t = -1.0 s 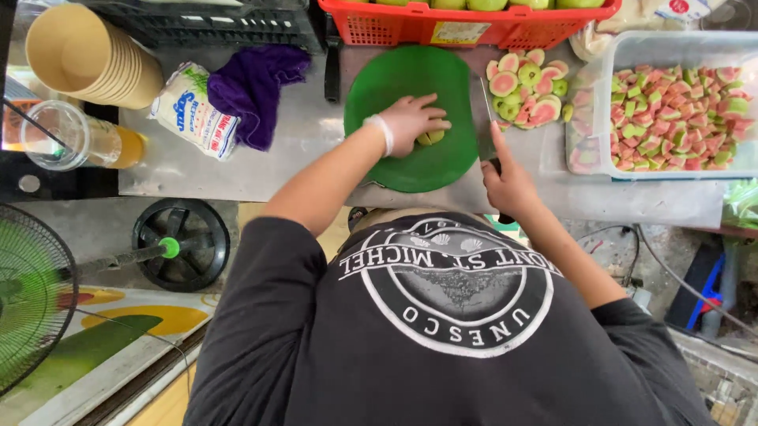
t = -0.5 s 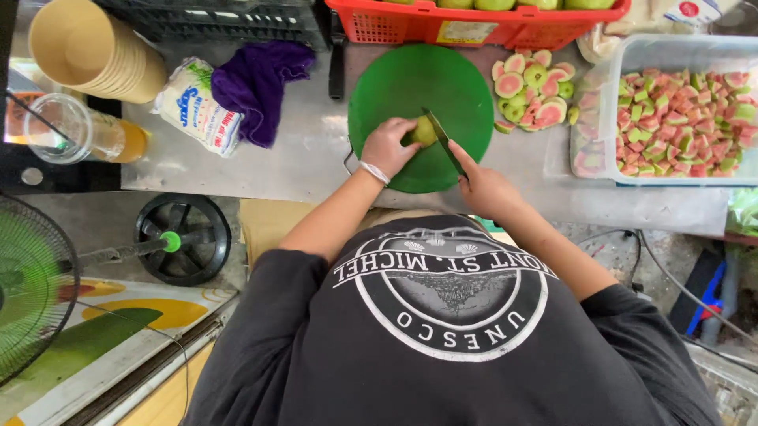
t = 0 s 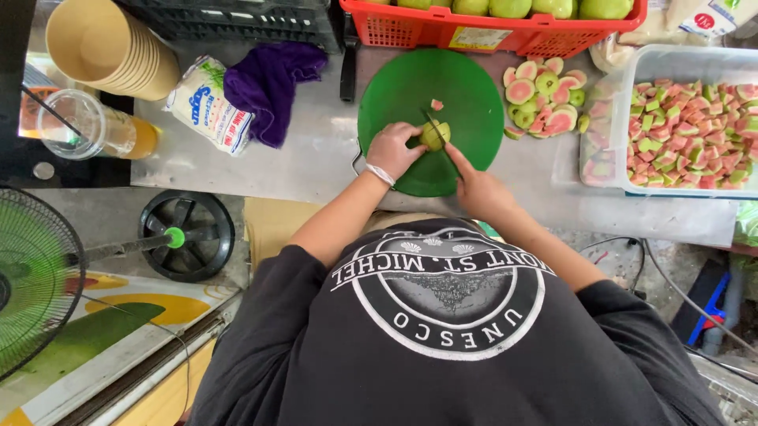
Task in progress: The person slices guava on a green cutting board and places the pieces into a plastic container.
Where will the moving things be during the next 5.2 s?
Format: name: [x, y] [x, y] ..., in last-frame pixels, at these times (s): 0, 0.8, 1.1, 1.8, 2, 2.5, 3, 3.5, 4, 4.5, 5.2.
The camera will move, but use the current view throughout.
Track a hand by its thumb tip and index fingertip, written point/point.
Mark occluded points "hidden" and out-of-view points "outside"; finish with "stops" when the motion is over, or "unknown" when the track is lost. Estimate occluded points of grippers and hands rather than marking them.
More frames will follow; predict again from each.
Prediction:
kitchen knife with black handle: [445, 147] [449, 146] [448, 145] [452, 145] [450, 144] [449, 147] [448, 151] [483, 148] [468, 148] [492, 149] [724, 150]
green guava half, whole or diced: [435, 135] [440, 133] [440, 132] [441, 132] [441, 131] [440, 128] [439, 131] [435, 131] [439, 126] [491, 102] hidden
left hand: [425, 148]/[420, 131] [427, 148]/[418, 134] [427, 145]/[422, 130] [436, 152]/[425, 127] [434, 148]/[427, 125] [430, 143]/[428, 132] [427, 144]/[422, 137] [433, 136]/[424, 113] [453, 124]/[448, 109] [509, 93]/[515, 83] outside
right hand: [461, 181]/[453, 141] [465, 184]/[457, 144] [467, 183]/[456, 143] [468, 184]/[460, 144] [469, 185]/[461, 144] [463, 182]/[457, 138] [467, 185]/[457, 144] [480, 171]/[489, 131] [465, 174]/[472, 137] [489, 162]/[508, 120] [707, 185]/[727, 142]

